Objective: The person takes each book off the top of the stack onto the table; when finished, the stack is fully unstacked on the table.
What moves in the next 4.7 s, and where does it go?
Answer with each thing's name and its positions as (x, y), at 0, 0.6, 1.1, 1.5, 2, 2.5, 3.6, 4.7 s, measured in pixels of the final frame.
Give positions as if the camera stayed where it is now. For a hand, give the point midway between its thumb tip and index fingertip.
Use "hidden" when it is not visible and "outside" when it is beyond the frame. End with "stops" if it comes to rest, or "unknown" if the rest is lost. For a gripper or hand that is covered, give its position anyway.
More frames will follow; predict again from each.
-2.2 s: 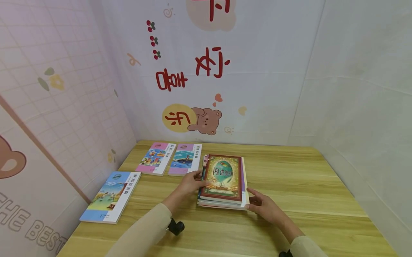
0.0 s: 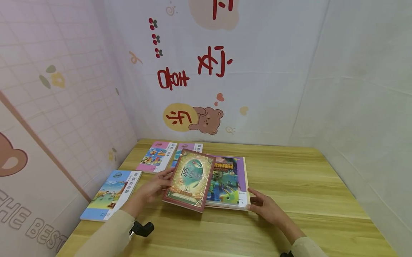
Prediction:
brown book with green oval on gold cover: (191, 178) (158, 190) (148, 200) (148, 200) (143, 201) stops
left hand: (172, 176) (141, 188) (130, 198) (130, 196) (138, 183) (163, 175) (201, 179) (203, 183)

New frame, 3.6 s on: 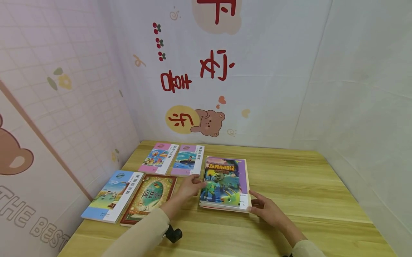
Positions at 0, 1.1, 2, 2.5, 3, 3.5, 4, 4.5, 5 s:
dark green cartoon adventure book: (221, 183) (219, 182) (208, 183) (197, 185) (178, 190) (182, 197) (182, 198) (190, 199) (188, 203)
purple book with cartoon family: (243, 181) (243, 181) (243, 181) (243, 181) (243, 181) (243, 181) (223, 184) (231, 183) (232, 183)
left hand: (203, 180) (204, 184) (194, 181) (182, 184) (162, 190) (165, 196) (166, 197) (174, 197) (173, 202)

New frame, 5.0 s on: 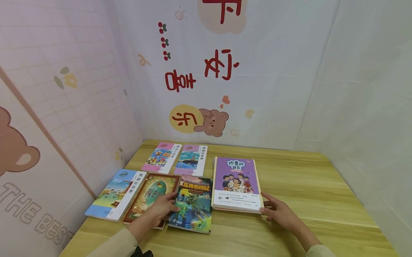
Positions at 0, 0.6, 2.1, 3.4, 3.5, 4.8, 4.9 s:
dark green cartoon adventure book: (192, 203) (192, 203) (197, 210) stops
left hand: (177, 202) (182, 198) (209, 180) (214, 187) stops
right hand: (261, 203) (262, 203) (264, 191) (257, 191) (257, 192) (262, 196) (265, 195)

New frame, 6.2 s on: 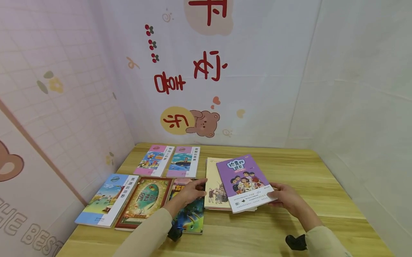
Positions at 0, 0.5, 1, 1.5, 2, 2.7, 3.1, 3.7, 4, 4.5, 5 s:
purple book with cartoon family: (245, 183) (244, 182) (245, 182) (270, 163) (272, 164) (266, 163) stops
right hand: (269, 191) (270, 191) (271, 191) (296, 176) (293, 174) (286, 174) (292, 170) (286, 165) (272, 167) (259, 177) (253, 187)

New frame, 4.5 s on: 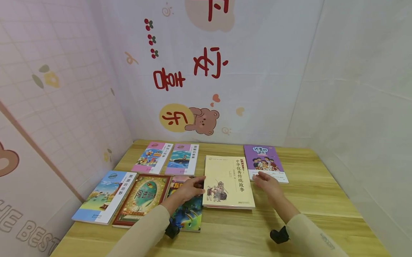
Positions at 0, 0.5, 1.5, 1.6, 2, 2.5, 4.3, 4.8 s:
right hand: (257, 176) (252, 185) (248, 189) (249, 188) (249, 186) (254, 182) unknown

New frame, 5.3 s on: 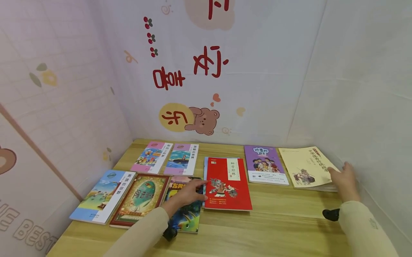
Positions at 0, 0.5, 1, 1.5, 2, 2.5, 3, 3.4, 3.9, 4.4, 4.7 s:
red book with white title label: (228, 183) (228, 183) (228, 183) (228, 183) (227, 182) (228, 183) (233, 185) (239, 187) (261, 193) (282, 205) (288, 213)
right hand: (343, 165) (327, 158) (276, 166) (253, 184) (247, 189) (246, 192) (251, 191) (258, 190) (283, 199) (308, 215) (314, 223)

